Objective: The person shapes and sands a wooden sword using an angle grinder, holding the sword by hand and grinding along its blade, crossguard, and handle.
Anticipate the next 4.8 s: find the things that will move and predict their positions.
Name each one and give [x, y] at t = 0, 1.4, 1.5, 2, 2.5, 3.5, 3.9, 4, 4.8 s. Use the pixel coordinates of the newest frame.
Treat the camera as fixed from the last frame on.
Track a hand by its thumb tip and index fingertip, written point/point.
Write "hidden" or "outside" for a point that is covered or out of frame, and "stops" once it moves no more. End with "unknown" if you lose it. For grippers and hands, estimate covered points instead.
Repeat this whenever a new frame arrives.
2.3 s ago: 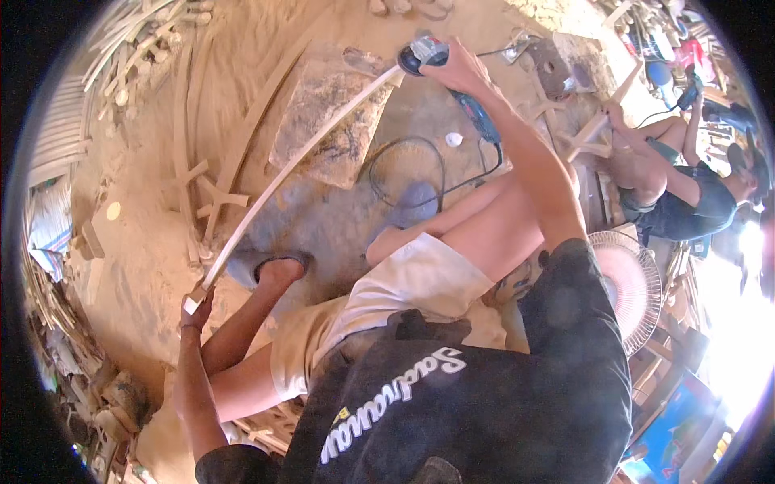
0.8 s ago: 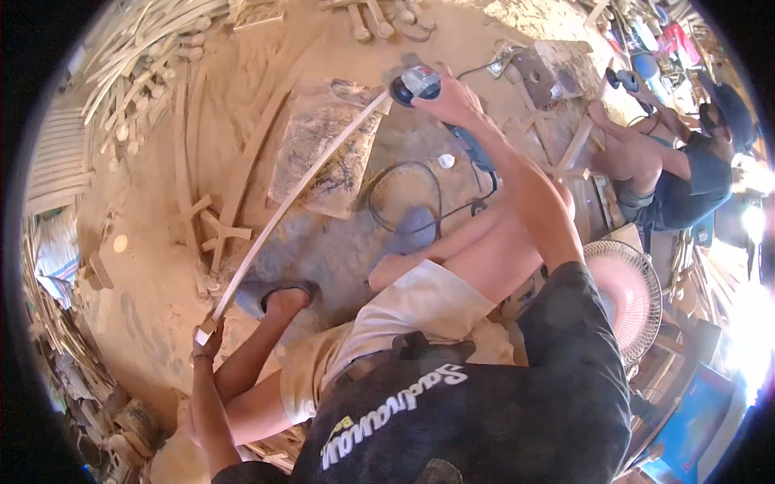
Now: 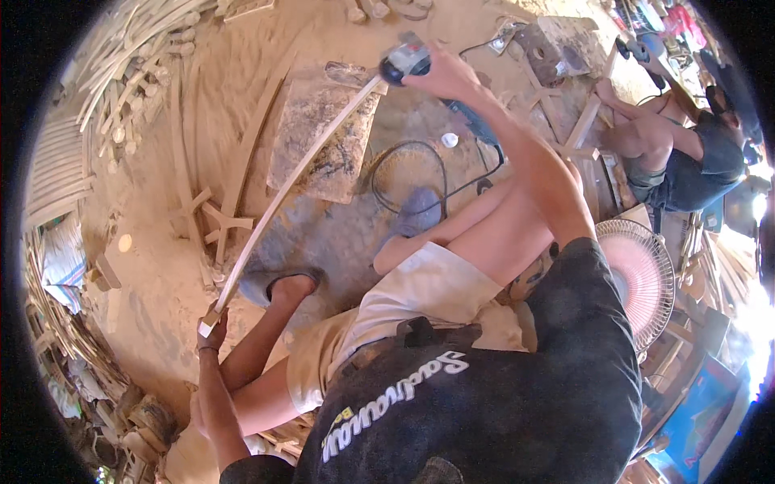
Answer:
wooden sword: [272, 208] [280, 211] [275, 216] [295, 201] [302, 209] [297, 211] [299, 223] [310, 218] [297, 214]
angle grinder: [451, 102] [460, 90] [455, 94] [468, 102] [461, 161] [434, 166] [387, 212] [405, 214] [471, 185]
left hand: [227, 306]/[220, 296] [236, 312]/[228, 304] [235, 315]/[227, 308] [223, 313]/[212, 297] [275, 273]/[250, 242] [280, 239]/[270, 238] [285, 255]/[273, 253] [292, 248]/[280, 244] [277, 231]/[275, 250]
right hand: [408, 82]/[427, 49] [413, 66]/[425, 42] [409, 69]/[421, 47] [430, 57]/[438, 68] [474, 113]/[457, 127] [435, 114]/[422, 132] [401, 154]/[385, 177] [412, 159]/[396, 182] [486, 131]/[468, 145]

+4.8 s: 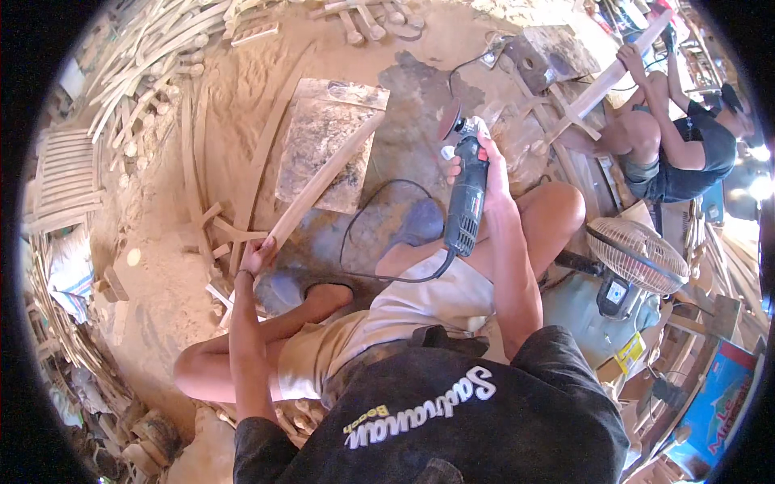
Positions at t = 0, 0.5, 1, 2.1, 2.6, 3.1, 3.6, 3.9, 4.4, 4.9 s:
wooden sword: [294, 214] [293, 214] [296, 211] [297, 212] [291, 216] [301, 217] [300, 223] [297, 220] [292, 214] [189, 182]
angle grinder: [469, 184] [441, 181] [416, 176] [437, 168] [443, 158] [460, 130] [468, 113] [459, 112] [482, 147] [483, 147]
left hand: [274, 232]/[273, 251] [287, 240]/[278, 242] [288, 236]/[281, 237] [287, 238]/[279, 243] [290, 240]/[279, 244] [296, 245]/[278, 244] [294, 247]/[278, 248] [294, 243]/[278, 247] [285, 238]/[280, 240] [204, 209]/[200, 216]
right hand: [484, 129]/[466, 143] [445, 125]/[430, 146] [426, 124]/[406, 146] [429, 113]/[422, 134] [435, 106]/[431, 128] [408, 108]/[418, 78] [412, 92]/[430, 98] [406, 90]/[425, 96] [481, 97]/[472, 113] [492, 94]/[477, 104]

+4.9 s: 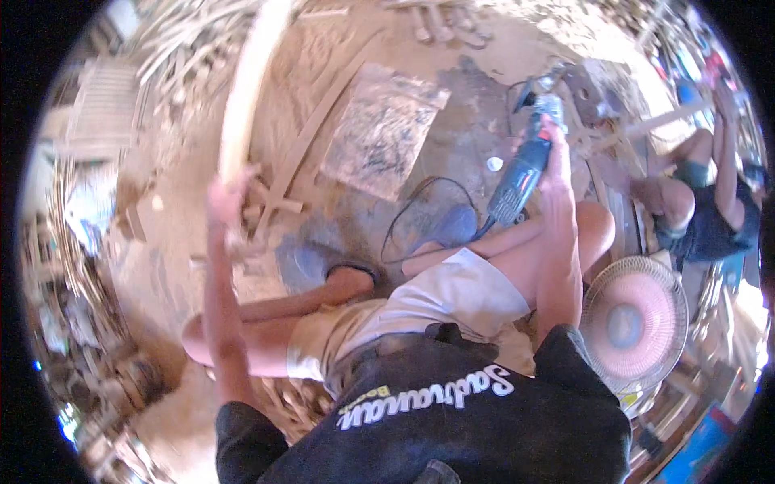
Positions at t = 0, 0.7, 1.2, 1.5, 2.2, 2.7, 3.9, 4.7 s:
wooden sword: [236, 139] [346, 137] [327, 142] [327, 142] [369, 136] [377, 134] stops
angle grinder: [528, 163] [508, 118] [423, 152] [413, 175] [409, 180] [407, 178] [408, 177] [407, 172]
left hand: [247, 169]/[240, 175] [312, 120]/[280, 144] [373, 143]/[361, 122] stops
right hand: [545, 115]/[529, 122] [485, 114]/[511, 75] [420, 170]/[417, 122] [414, 191]/[400, 148] [413, 199]/[395, 154] [411, 197]/[394, 155] [411, 196]/[396, 154] [410, 188]/[399, 147]

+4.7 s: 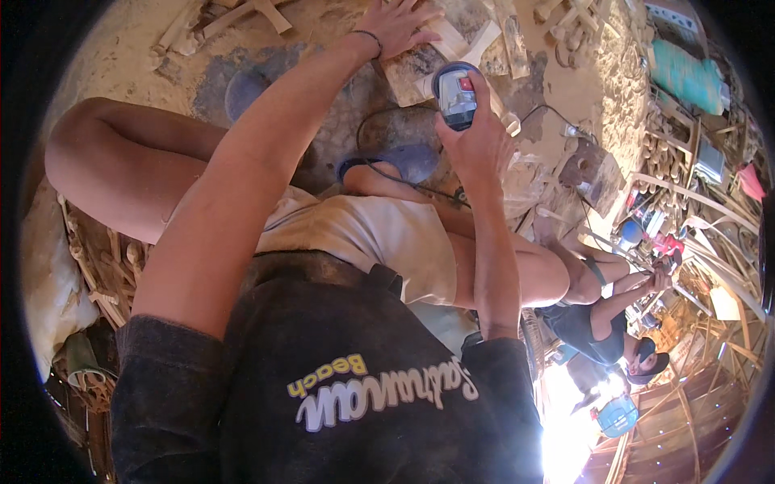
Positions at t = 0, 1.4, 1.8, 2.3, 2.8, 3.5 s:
wooden sword: [443, 34] [422, 34] [444, 36] stops
angle grinder: [457, 100] [455, 96] [466, 95] [463, 95] [460, 94] [474, 90]
right hand: [443, 115]/[475, 75] [446, 118]/[480, 77] [448, 110]/[483, 71] [447, 108]/[481, 70] [443, 108]/[477, 69] [460, 104]/[495, 67]

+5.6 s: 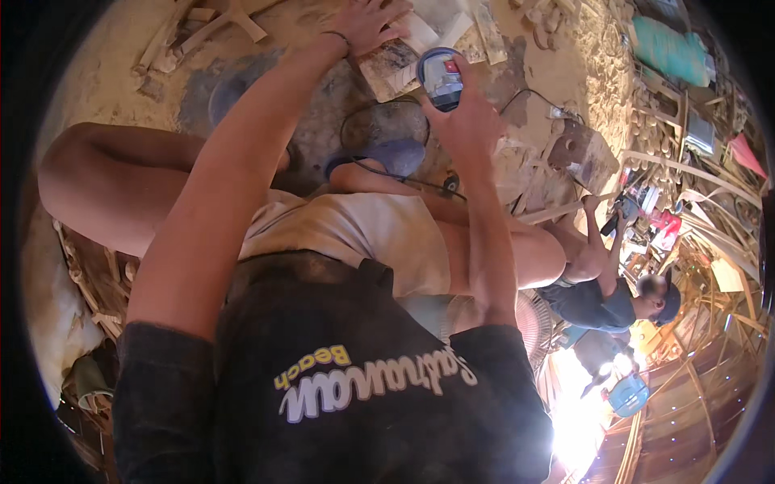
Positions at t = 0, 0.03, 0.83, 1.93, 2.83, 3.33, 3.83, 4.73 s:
wooden sword: [419, 30] [420, 31] [417, 29] [403, 15] [414, 31] stops
angle grinder: [442, 82] [440, 82] [433, 89] [589, 155] [426, 99] [422, 98] [421, 97] [429, 97]
right hand: [431, 97]/[463, 58] [429, 98]/[459, 58] [418, 107]/[451, 64] [573, 142]/[623, 147] [414, 118]/[442, 72] [412, 117]/[437, 72] [409, 117]/[436, 72] [416, 117]/[443, 73]

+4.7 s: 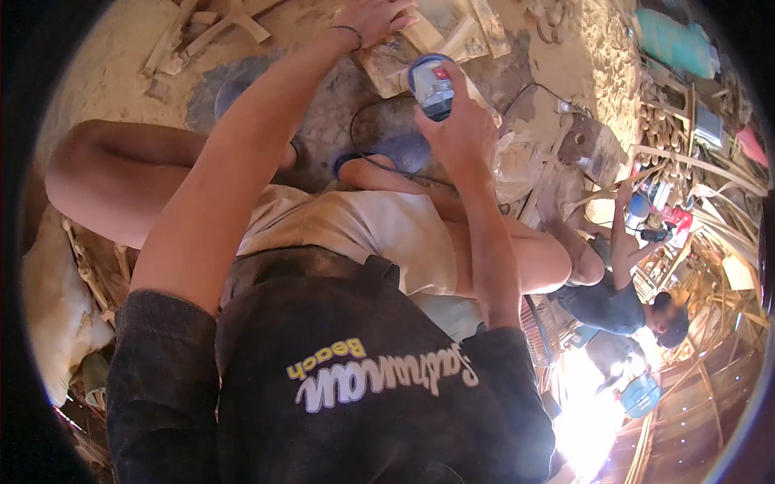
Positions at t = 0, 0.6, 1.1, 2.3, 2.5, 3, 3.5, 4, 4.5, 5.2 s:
angle grinder: [434, 91] [438, 90] [436, 89] [446, 85] [447, 84] [445, 85] [444, 83] [460, 81] [454, 81] [452, 81]
right hand: [421, 111]/[447, 66] [423, 105]/[452, 62] [424, 107]/[448, 64] [432, 101]/[464, 58] [432, 100]/[465, 58] [431, 100]/[461, 58] [431, 98]/[461, 56] [444, 95]/[476, 58] [438, 95]/[470, 56] [436, 94]/[466, 55]

